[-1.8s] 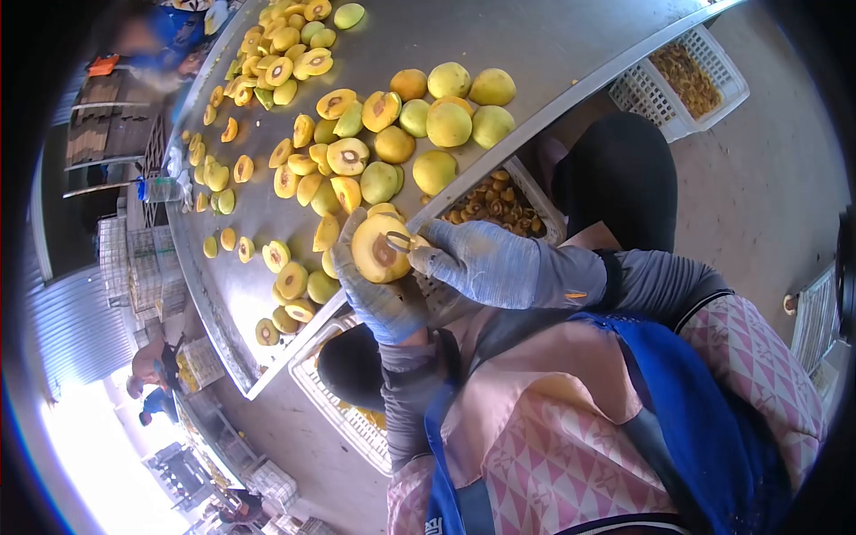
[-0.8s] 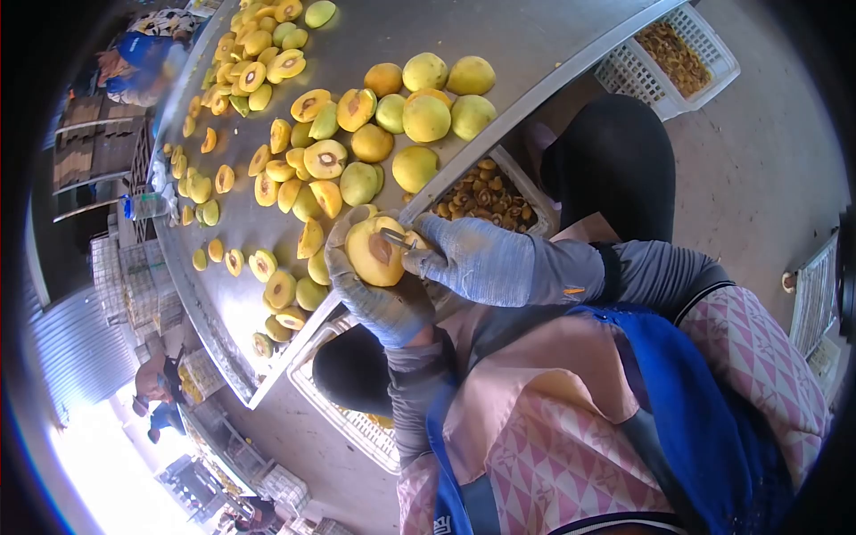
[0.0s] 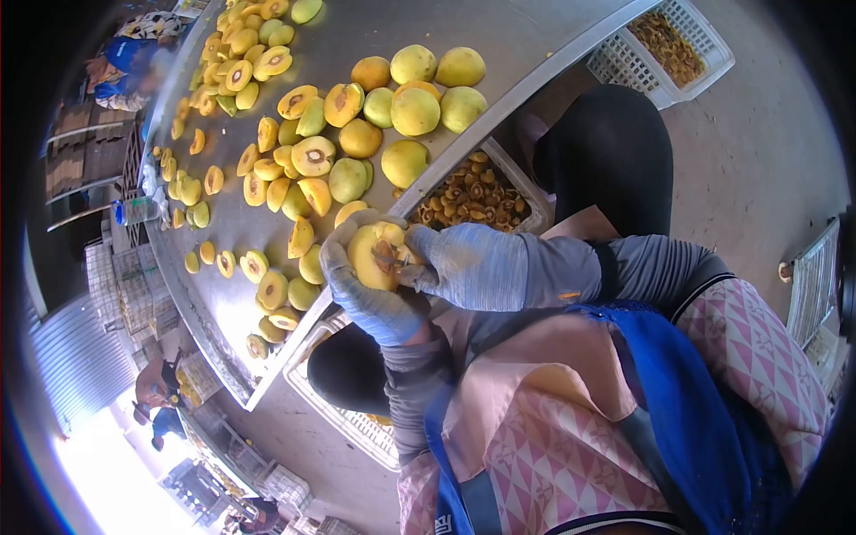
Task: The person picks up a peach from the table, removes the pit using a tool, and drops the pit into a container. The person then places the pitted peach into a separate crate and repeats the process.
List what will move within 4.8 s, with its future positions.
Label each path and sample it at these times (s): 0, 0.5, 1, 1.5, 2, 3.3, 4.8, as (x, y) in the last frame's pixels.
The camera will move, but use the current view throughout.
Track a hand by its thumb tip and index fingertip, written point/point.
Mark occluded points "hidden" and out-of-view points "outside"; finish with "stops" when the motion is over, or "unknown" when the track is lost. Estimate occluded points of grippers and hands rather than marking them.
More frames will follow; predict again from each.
metal pitting tool: (404, 269) (407, 278) (407, 274) (429, 279) (424, 260) (393, 226) (389, 247)
yellow peach half: (379, 254) (383, 252) (388, 250) (310, 400) hidden hidden hidden
yellow peach half: (300, 238) (300, 238) (300, 238) (300, 238) (300, 236) (370, 236) (371, 249)
left hand: (362, 240)/(359, 222) (336, 248)/(359, 226) (369, 245)/(366, 229) (271, 405)/(291, 378) (294, 245)/(279, 243) (384, 270)/(321, 222) (375, 242)/(340, 228)
right hand: (405, 280)/(409, 252) (408, 285)/(410, 262) (410, 279)/(414, 266) (452, 288)/(444, 268) (455, 273)/(447, 255) (413, 247)/(407, 216) (404, 268)/(406, 247)

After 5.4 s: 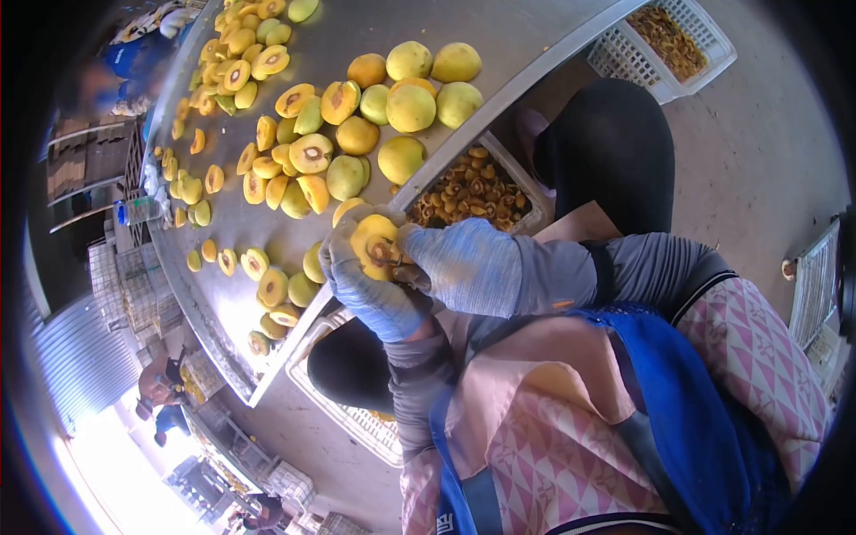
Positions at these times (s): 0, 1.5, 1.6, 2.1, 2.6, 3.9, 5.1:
metal pitting tool: (400, 267) (405, 267) (408, 266) (432, 264) (434, 251) (406, 271) (437, 262)
yellow peach half: (376, 246) (394, 247) (396, 248) (299, 391) hidden hidden hidden
yellow peach half: (314, 191) (314, 191) (314, 191) (314, 191) (314, 191) (379, 256) (320, 334)
left hand: (352, 239)/(357, 218) (348, 250)/(373, 223) (359, 251)/(374, 223) (270, 385)/(280, 358) (299, 226)/(269, 207) (315, 227)/(376, 214) (280, 348)/(295, 309)
right hand: (409, 275)/(404, 251) (409, 274)/(417, 273) (411, 276)/(419, 277) (438, 278)/(432, 254) (455, 256)/(449, 241) (419, 282)/(415, 255) (443, 276)/(441, 258)

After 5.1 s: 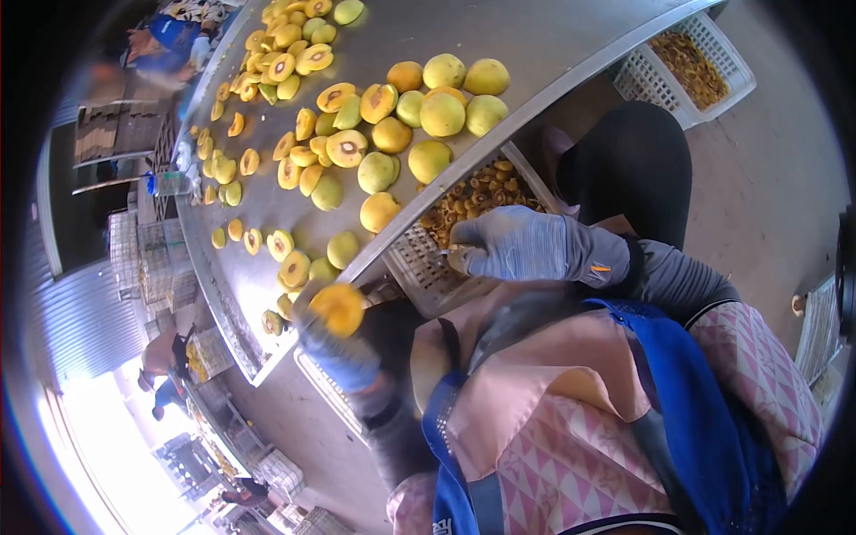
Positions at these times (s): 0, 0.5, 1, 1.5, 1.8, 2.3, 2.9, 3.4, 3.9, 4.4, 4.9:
metal pitting tool: (453, 253) (454, 248) (421, 236) (408, 219) (416, 228) (429, 247) (464, 259) (454, 246) (399, 213) (406, 213) (421, 241)
yellow peach half: (310, 179) (310, 179) (307, 198) (388, 228) (399, 223) (413, 224) hidden hidden hidden hidden hidden
yellow peach half: (289, 173) (289, 173) (289, 173) (289, 173) (289, 173) (289, 173) (289, 173) (281, 180) (320, 195) (390, 214) (401, 222)
left hand: (299, 314)/(317, 283) (286, 255)/(271, 243) (300, 189)/(301, 190) (351, 224)/(374, 196) (366, 216)/(388, 198) (390, 204)/(400, 204) (286, 362)/(293, 357) (275, 188)/(262, 186) (332, 197)/(323, 181) (333, 222)/(374, 193) (348, 203)/(390, 195)
right hand: (458, 265)/(458, 251) (477, 274)/(470, 252) (444, 251)/(441, 229) (422, 241)/(429, 215) (430, 245)/(426, 212) (435, 252)/(440, 235) (478, 265)/(475, 252) (462, 257)/(464, 241) (412, 234)/(418, 209) (419, 233)/(432, 218) (430, 252)/(433, 232)

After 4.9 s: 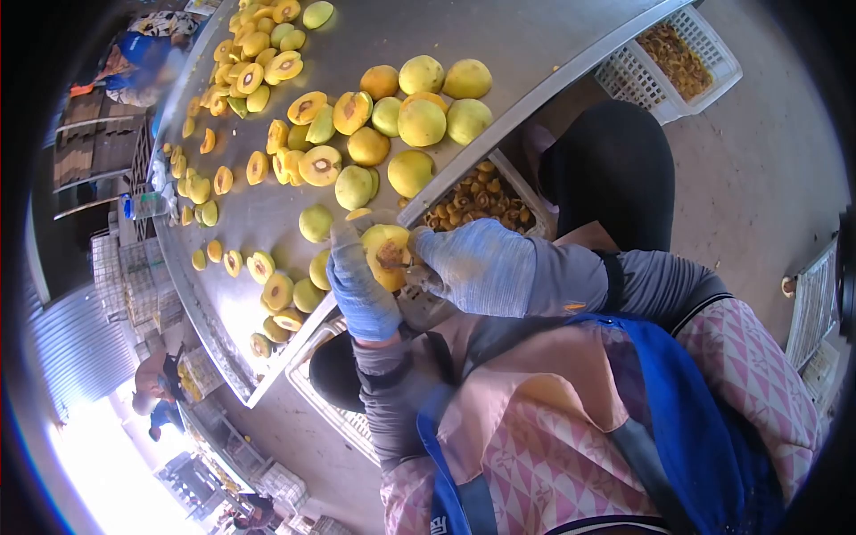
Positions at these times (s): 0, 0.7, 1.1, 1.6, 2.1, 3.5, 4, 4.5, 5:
metal pitting tool: (408, 267) (419, 264) (441, 260) (446, 285) (410, 260) (397, 228) (404, 234) (403, 238) (411, 272)
yellow peach half: (387, 255) (404, 254) (403, 268) (318, 422) hidden hidden hidden hidden hidden
yellow-green peach half: (261, 267) (261, 267) (261, 267) (261, 267) (260, 256) (394, 243) (378, 240) (392, 236) (398, 246)
left hand: (327, 232)/(371, 217) (390, 231)/(390, 222) (355, 248)/(393, 227) (291, 387)/(283, 393) (272, 254)/(257, 253) (351, 251)/(360, 208) (352, 252)/(350, 217) (358, 253)/(357, 207) (343, 250)/(368, 218)
right hand: (419, 279)/(420, 256) (435, 271)/(427, 251) (440, 269)/(448, 280) (452, 292)/(471, 276) (424, 275)/(433, 248) (417, 252)/(417, 221) (416, 256)/(423, 229) (422, 260)/(418, 225) (424, 285)/(423, 259)

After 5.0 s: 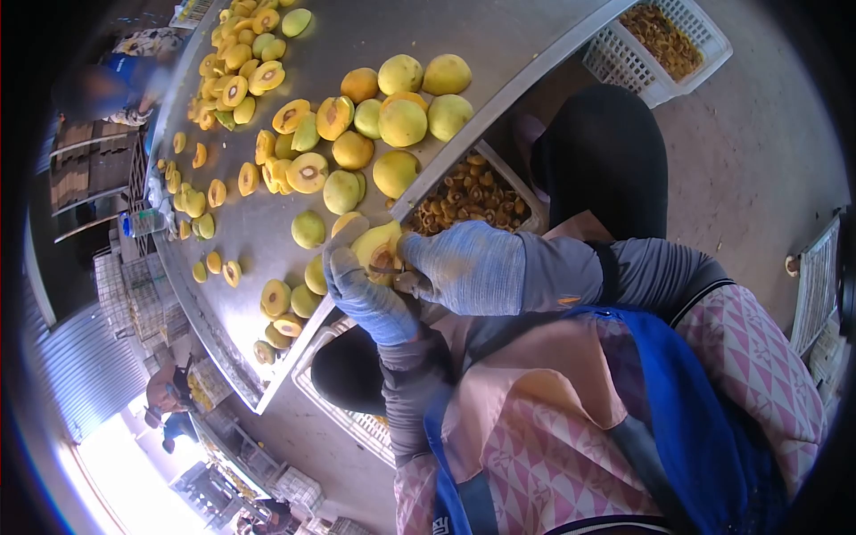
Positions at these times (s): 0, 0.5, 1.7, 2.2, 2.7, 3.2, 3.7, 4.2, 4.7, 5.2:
metal pitting tool: (397, 274) (404, 269) (410, 275) (446, 264) (426, 269) (423, 279) (415, 272) (380, 234) (380, 241) (382, 261)
yellow-green peach half: (379, 250) (391, 245) (367, 295) (306, 417) hidden hidden hidden hidden hidden hidden
yellow peach half: (263, 146) (263, 146) (263, 146) (263, 146) (263, 146) (267, 141) (270, 190) (357, 252) (352, 249) (365, 266)
pale peach half with red pit: (308, 173) (308, 173) (308, 173) (308, 173) (308, 173) (308, 173) (314, 220) stops
left hand: (327, 257)/(352, 223) (359, 242)/(370, 224) (312, 284)/(347, 256) (277, 417)/(288, 400) (253, 289)/(240, 278) (266, 137)/(258, 136) (286, 190)/(257, 183) (317, 246)/(357, 224) (321, 275)/(338, 222) (311, 272)/(346, 231)
right hand: (410, 287)/(408, 261) (407, 273)/(416, 263) (416, 280)/(404, 276) (459, 272)/(452, 253) (448, 271)/(442, 253) (448, 283)/(437, 263) (433, 290)/(429, 262) (395, 250)/(396, 221) (396, 265)/(390, 235) (398, 283)/(398, 254)

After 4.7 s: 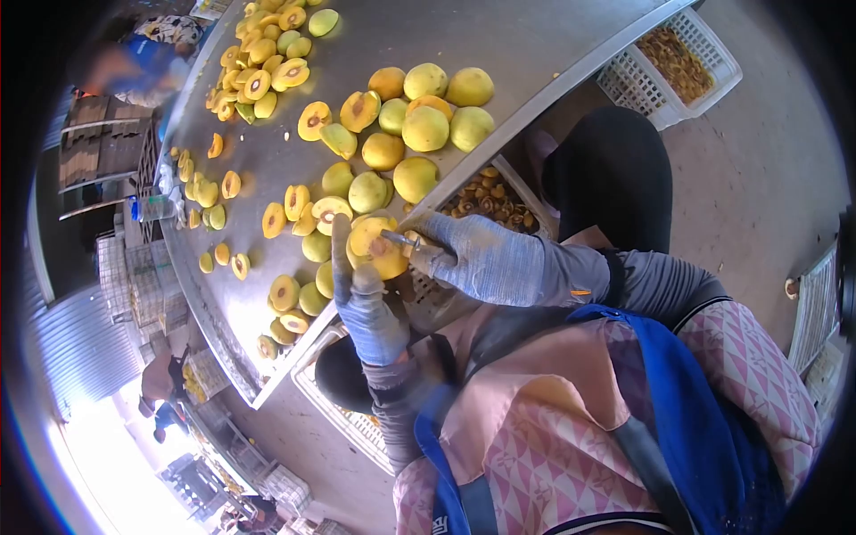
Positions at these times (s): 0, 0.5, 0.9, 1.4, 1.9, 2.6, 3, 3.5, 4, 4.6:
metal pitting tool: (403, 241) (404, 261) (406, 266) (406, 271) (410, 259) (424, 282) (420, 267) (426, 275) (440, 276) (448, 277)
yellow peach half: (377, 246) (386, 265) (391, 269) (384, 268) (394, 263) (402, 276) (405, 259) (410, 259) (333, 344) hidden
left hand: (346, 269)/(361, 220) (331, 267)/(367, 230) (350, 258)/(372, 233) (325, 260)/(369, 234) (344, 260)/(375, 234) (342, 252)/(397, 244) (349, 262)/(390, 227) (393, 254)/(392, 235) (284, 345)/(310, 307) (269, 260)/(261, 249)
right hand: (418, 265)/(413, 236) (418, 282)/(420, 255) (423, 288)/(421, 263) (430, 295)/(417, 259) (427, 281)/(425, 248) (440, 297)/(434, 274) (433, 280)/(433, 253) (435, 289)/(444, 305) (442, 284)/(448, 271) (465, 288)/(465, 270)

